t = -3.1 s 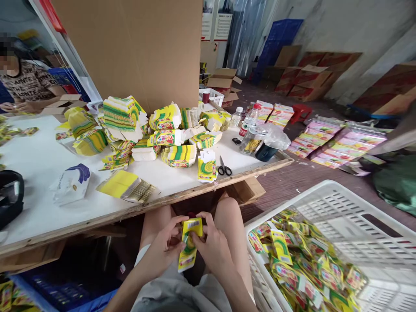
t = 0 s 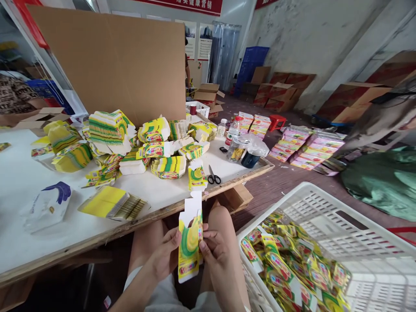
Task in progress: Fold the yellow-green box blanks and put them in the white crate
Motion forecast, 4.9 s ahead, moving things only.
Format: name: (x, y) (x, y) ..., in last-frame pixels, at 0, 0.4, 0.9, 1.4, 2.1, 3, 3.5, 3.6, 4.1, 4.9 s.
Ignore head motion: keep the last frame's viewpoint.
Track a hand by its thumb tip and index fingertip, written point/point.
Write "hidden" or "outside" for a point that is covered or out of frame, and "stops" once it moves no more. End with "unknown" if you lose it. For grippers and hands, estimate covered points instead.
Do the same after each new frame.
yellow-green box blank: (190, 241) (184, 235) (190, 240) (190, 255) (188, 264) hidden hidden hidden hidden hidden
yellow-green box blank: (197, 175) (197, 175) (197, 175) (197, 175) (197, 175) (196, 175) (213, 205) (210, 220) (194, 245) (196, 252)
left hand: (182, 231)/(198, 226) (183, 231)/(191, 228) (186, 243)/(181, 218) (187, 257)/(184, 223) (188, 256)/(188, 229) (204, 201)/(199, 181) (193, 215)/(201, 211) (196, 243)/(208, 238) (188, 240)/(200, 229) (191, 251)/(189, 229)
right hand: (201, 239)/(200, 239) (188, 241)/(190, 237) (198, 239)/(199, 222) (200, 238)/(198, 236) (194, 250)/(191, 231) (252, 240)/(253, 236) (226, 227)/(215, 228) (222, 227)/(214, 227) (203, 242)/(199, 239) (202, 249)/(202, 230)

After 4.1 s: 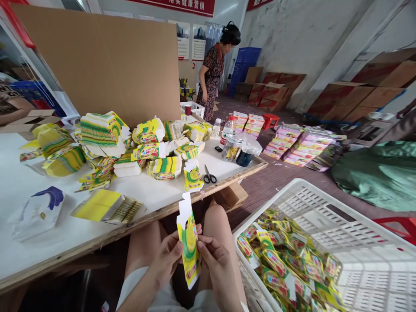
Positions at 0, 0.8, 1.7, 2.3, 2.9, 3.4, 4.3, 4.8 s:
yellow-green box blank: (189, 244) (191, 251) (188, 266) (191, 267) hidden hidden hidden hidden
yellow-green box blank: (192, 176) (192, 176) (192, 176) (192, 176) (192, 178) (213, 218) (181, 245) (185, 257)
left hand: (183, 240)/(196, 229) (186, 251)/(185, 229) (187, 257)/(191, 233) (189, 256)/(190, 234) (195, 193)/(195, 180) (197, 253)/(208, 244) (181, 238)/(189, 233) (183, 255)/(181, 231)
right hand: (198, 241)/(195, 239) (198, 248)/(197, 229) (195, 247)/(193, 231) (197, 243)/(195, 234) (248, 237)/(251, 234) (217, 229)/(210, 229) (189, 250)/(189, 250) (197, 247)/(194, 232)

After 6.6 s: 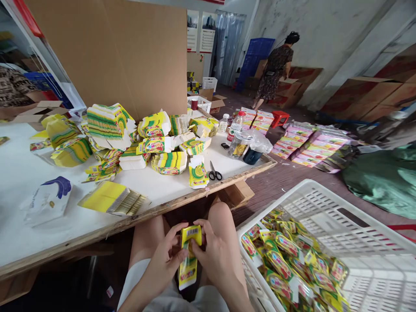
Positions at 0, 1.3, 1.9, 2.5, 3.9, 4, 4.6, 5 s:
yellow-green box blank: (198, 172) (201, 174) (223, 227) (198, 250) (202, 233) (201, 235) (196, 232) (196, 246)
left hand: (189, 248)/(188, 225) (202, 188)/(202, 181) (200, 253)/(215, 246) (193, 243)/(203, 228) (204, 250)/(207, 233) (203, 246)/(205, 233) (195, 235)/(191, 225) (193, 247)/(190, 223)
right hand: (198, 241)/(194, 224) (239, 239)/(235, 236) (233, 232)/(221, 230) (206, 244)/(203, 239) (204, 232)/(197, 239) (202, 232)/(195, 236) (201, 237)/(198, 239) (206, 242)/(202, 228)

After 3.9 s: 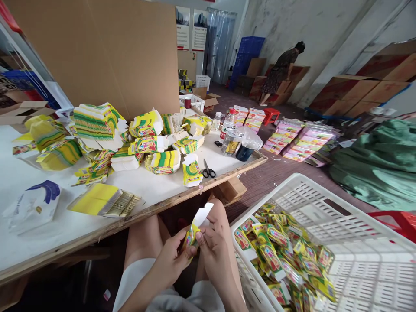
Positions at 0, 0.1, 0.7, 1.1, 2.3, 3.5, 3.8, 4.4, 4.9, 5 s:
yellow-green box blank: (194, 230) (194, 231) (189, 229) (188, 243) (188, 255) (261, 243) stops
yellow-green box blank: (192, 171) (192, 171) (192, 171) (192, 171) (192, 171) (191, 171) (207, 217) (186, 238) (188, 233) (188, 237)
left hand: (197, 246)/(200, 229) (196, 243)/(198, 229) (189, 232)/(185, 222) (186, 244)/(184, 221) (188, 248)/(189, 226) (191, 188)/(194, 183) (195, 259)/(206, 251) (184, 237)/(195, 223) (186, 233)/(179, 212) (186, 238)/(180, 214)
right hand: (197, 229)/(190, 236) (195, 229)/(188, 233) (194, 233)/(192, 236) (199, 238)/(195, 225) (195, 243)/(193, 226) (218, 226)/(215, 228) (213, 228)/(209, 227) (195, 239)/(194, 234) (195, 237)/(197, 228) (196, 238)/(199, 220)

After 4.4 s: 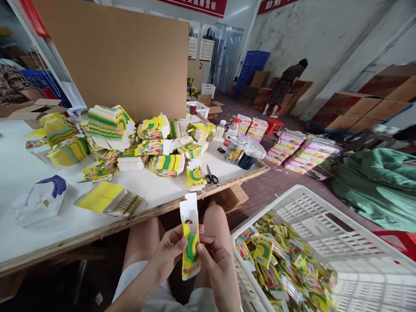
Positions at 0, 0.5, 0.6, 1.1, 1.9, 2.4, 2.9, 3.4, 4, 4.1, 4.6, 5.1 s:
yellow-green box blank: (190, 239) (191, 235) (191, 239) (196, 257) (192, 259) (216, 257) (238, 252) (260, 247) stops
yellow-green box blank: (196, 176) (196, 176) (196, 176) (196, 176) (196, 176) (196, 176) (196, 176) (209, 209) (190, 238) (189, 237) (193, 232) (197, 251)
left hand: (188, 238)/(198, 226) (189, 235)/(182, 215) (188, 240)/(183, 216) (193, 260)/(192, 224) (193, 253)/(194, 229) (217, 252)/(219, 229) (196, 187)/(197, 183) (191, 247)/(204, 239) (184, 233)/(195, 221) (185, 234)/(197, 225) (191, 229)/(190, 220) (192, 246)/(193, 226)
right hand: (198, 242)/(196, 238) (197, 240)/(200, 232) (199, 241)/(202, 224) (208, 241)/(205, 231) (199, 246)/(198, 229) (222, 240)/(222, 234) (239, 239)/(238, 239) (219, 231)/(218, 226) (200, 242)/(199, 237) (199, 242)/(197, 237) (198, 242)/(198, 247) (207, 241)/(204, 227)

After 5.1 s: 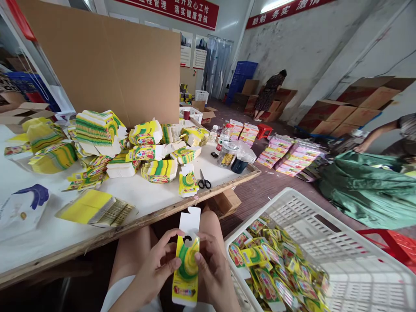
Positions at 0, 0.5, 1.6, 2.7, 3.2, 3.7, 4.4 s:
yellow-green box blank: (187, 262) (190, 275) (186, 270) (252, 251) stops
yellow-green box blank: (188, 182) (188, 182) (188, 182) (189, 182) (190, 242) (185, 245) (191, 258)
left hand: (183, 257)/(184, 235) (186, 270)/(187, 234) (185, 262)/(187, 235) (186, 204)/(191, 201) (180, 237)/(187, 219) (184, 235)/(191, 231) (192, 257)/(192, 239)
right hand: (198, 250)/(196, 235) (204, 246)/(200, 237) (192, 249)/(189, 234) (210, 241)/(204, 236) (200, 242)/(200, 237) (191, 248)/(190, 247) (200, 247)/(196, 247)

